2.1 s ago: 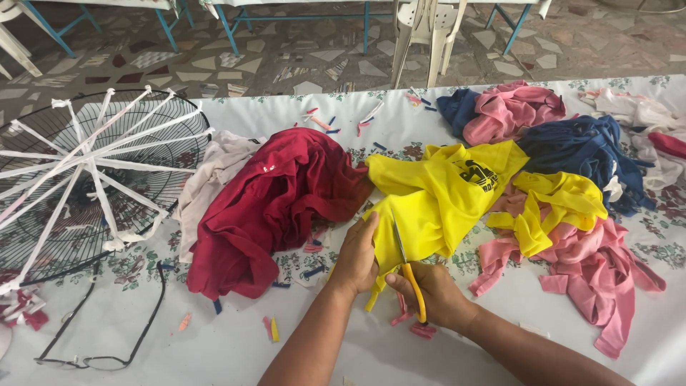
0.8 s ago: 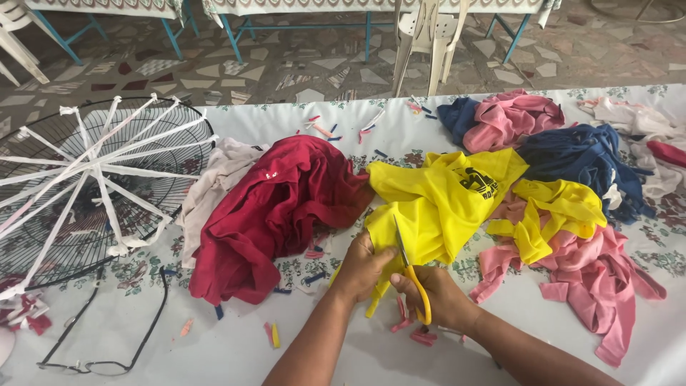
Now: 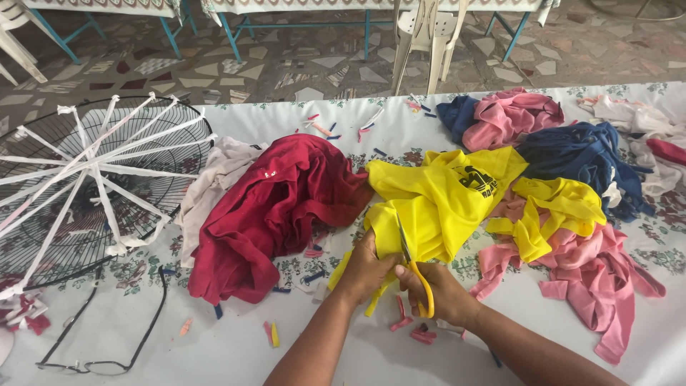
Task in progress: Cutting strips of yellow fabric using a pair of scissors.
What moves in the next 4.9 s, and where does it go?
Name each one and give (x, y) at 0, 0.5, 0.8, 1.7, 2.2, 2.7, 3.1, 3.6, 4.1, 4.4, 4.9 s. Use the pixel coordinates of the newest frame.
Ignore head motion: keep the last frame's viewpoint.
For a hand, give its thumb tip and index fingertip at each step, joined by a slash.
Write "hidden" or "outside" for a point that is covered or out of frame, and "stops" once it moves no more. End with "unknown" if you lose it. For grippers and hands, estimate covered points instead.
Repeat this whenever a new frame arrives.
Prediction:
yellow T-shirt with black print: (438, 202) (440, 203) (437, 203) (432, 199) (419, 198) (419, 199) (417, 200) (413, 198) (411, 200) (411, 199) (406, 202)
yellow-handled scissors: (412, 265) (413, 265) (402, 282) (443, 140) (486, 160) (423, 163) (486, 131) (476, 135) (432, 255) (423, 261) (419, 263)
left hand: (397, 259)/(396, 236) (395, 263)/(398, 242) (367, 220)/(382, 217) (377, 213)/(375, 220) (376, 220)/(386, 217) (404, 238)/(402, 222) (379, 212)/(407, 247) (360, 215)/(371, 213) (340, 202)/(345, 208) (338, 207)/(363, 204) (351, 198)/(364, 208)
right hand: (400, 270)/(405, 294) (403, 269)/(408, 298) (395, 300)/(409, 318) (429, 151)/(451, 135) (481, 171)/(499, 148) (416, 171)/(426, 159) (452, 144)/(465, 133) (454, 144)/(465, 128) (429, 277)/(416, 259) (424, 285)/(410, 268) (417, 286)/(409, 276)

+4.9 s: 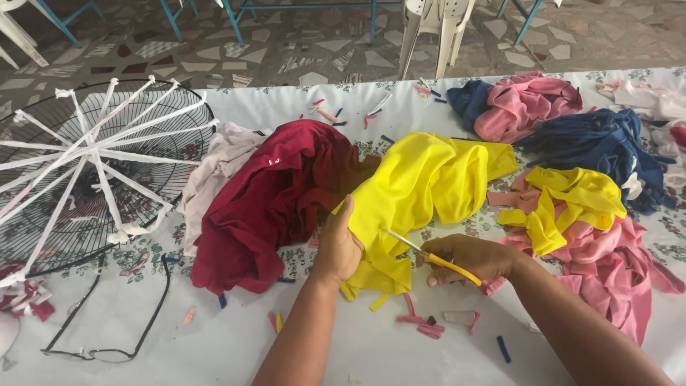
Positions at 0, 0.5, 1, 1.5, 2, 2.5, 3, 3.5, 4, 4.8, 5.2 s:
yellow-handled scissors: (429, 255) (423, 256) (414, 255) (410, 256) (409, 255) (409, 257) (407, 255) (408, 255) (406, 252) (408, 249) (405, 257)
left hand: (361, 188)/(374, 199) (384, 233)/(381, 217) (382, 236)/(384, 223) (374, 243)/(377, 229) (378, 251)/(385, 241) (378, 250)/(385, 240) (378, 223)/(374, 209) (385, 235)/(385, 231) (369, 210)/(367, 199) (382, 215)/(377, 205) (359, 198)/(363, 202)
right hand: (427, 279)/(418, 268) (414, 281)/(417, 272) (403, 282)/(407, 277) (400, 284)/(404, 277) (400, 279)/(403, 272) (398, 281)/(402, 270) (395, 281)/(404, 274) (394, 278)/(399, 270) (395, 277)/(403, 273) (397, 275)/(402, 272) (393, 282)/(404, 281)

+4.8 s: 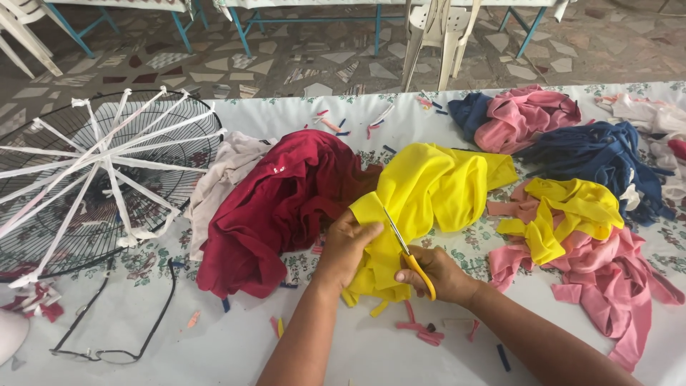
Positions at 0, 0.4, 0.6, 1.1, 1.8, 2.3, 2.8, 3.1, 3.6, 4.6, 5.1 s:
left hand: (383, 221)/(378, 211) (361, 204)/(365, 208) (359, 195)/(363, 225) (364, 204)/(372, 225) (381, 228)/(379, 230) (382, 218)/(375, 220) (383, 223)/(375, 211) (383, 224)/(376, 212) (387, 232)/(379, 218) (372, 215)/(359, 195) (372, 217)/(351, 185)

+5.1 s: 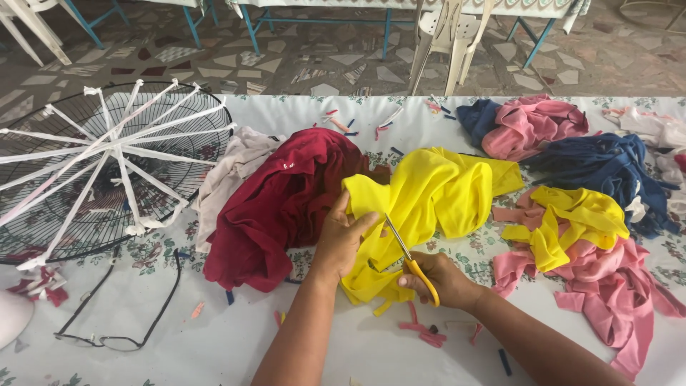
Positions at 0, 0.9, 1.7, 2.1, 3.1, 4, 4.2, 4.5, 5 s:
yellow T-shirt with black print: (427, 202) (430, 200) (430, 200) (430, 200) (423, 201) (427, 180) (428, 178) (432, 174) (429, 189)
yellow-handled scissors: (411, 259) (404, 260) (403, 258) (403, 261) (450, 167) (476, 194) (431, 195) (436, 189) (522, 167)
left hand: (377, 217)/(356, 184) (385, 233)/(382, 198) (388, 234)/(383, 195) (374, 224)/(373, 187) (372, 211)/(381, 222) (371, 226)/(362, 218) (390, 236)/(373, 226) (406, 235)/(361, 231) (392, 230)/(419, 230)
right hand: (398, 282)/(408, 285) (395, 279)/(397, 284) (392, 278)/(398, 283) (392, 281)/(400, 286) (425, 175)/(456, 153) (458, 194)/(477, 179) (418, 211)/(435, 192) (431, 195)/(434, 186) (488, 180)/(495, 166)

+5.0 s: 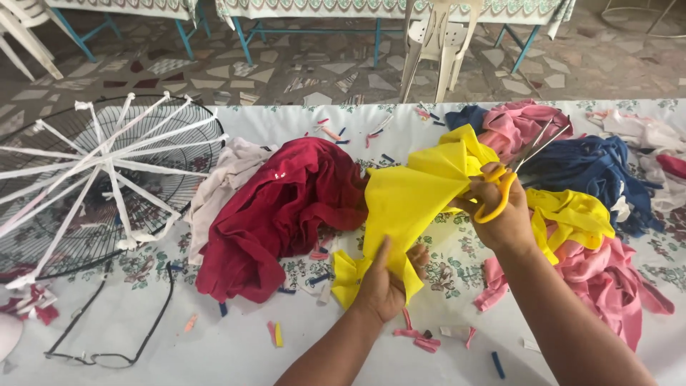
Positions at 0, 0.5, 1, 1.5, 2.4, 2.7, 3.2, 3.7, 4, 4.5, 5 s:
yellow-handled scissors: (511, 172) (468, 222) (423, 276) (407, 266) (404, 273) (403, 267) (404, 263) (401, 256) (401, 262) (399, 277) (396, 273)
left hand: (386, 237)/(412, 237) (390, 216)/(378, 224) (373, 211)/(370, 223) (390, 235)/(385, 231) (377, 231)/(373, 222) (379, 240)/(379, 214) (377, 238)/(376, 209) (382, 241)/(376, 214) (371, 221)/(369, 215) (349, 210)/(361, 210) (353, 215)/(362, 211)
right hand: (479, 185)/(485, 171) (458, 227)/(460, 213) (414, 295)/(426, 299) (395, 285)/(398, 282) (391, 293)/(402, 295) (393, 286)/(398, 288) (391, 287)/(401, 287) (389, 277)/(395, 278) (390, 285)/(397, 285) (389, 301)/(397, 299) (385, 295)/(396, 296)

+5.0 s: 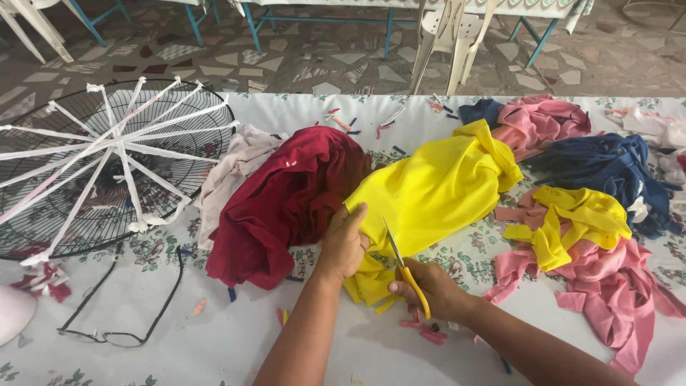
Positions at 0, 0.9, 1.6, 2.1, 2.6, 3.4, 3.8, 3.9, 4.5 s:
yellow-handled scissors: (404, 268) (402, 256) (399, 248) (396, 261) (395, 260) (391, 257) stops
left hand: (363, 209)/(371, 204) (371, 219)/(379, 216) (379, 223)/(379, 223) (347, 202)/(354, 180) (368, 223)/(343, 175) (379, 226)/(361, 185) (381, 232)/(370, 188) (382, 235)/(373, 189) (367, 211)/(346, 187)
right hand: (392, 290)/(403, 291) (391, 277)/(397, 277) (387, 269)/(393, 270) (383, 284)/(395, 287) (383, 282)/(391, 284) (381, 277)/(381, 281) stops

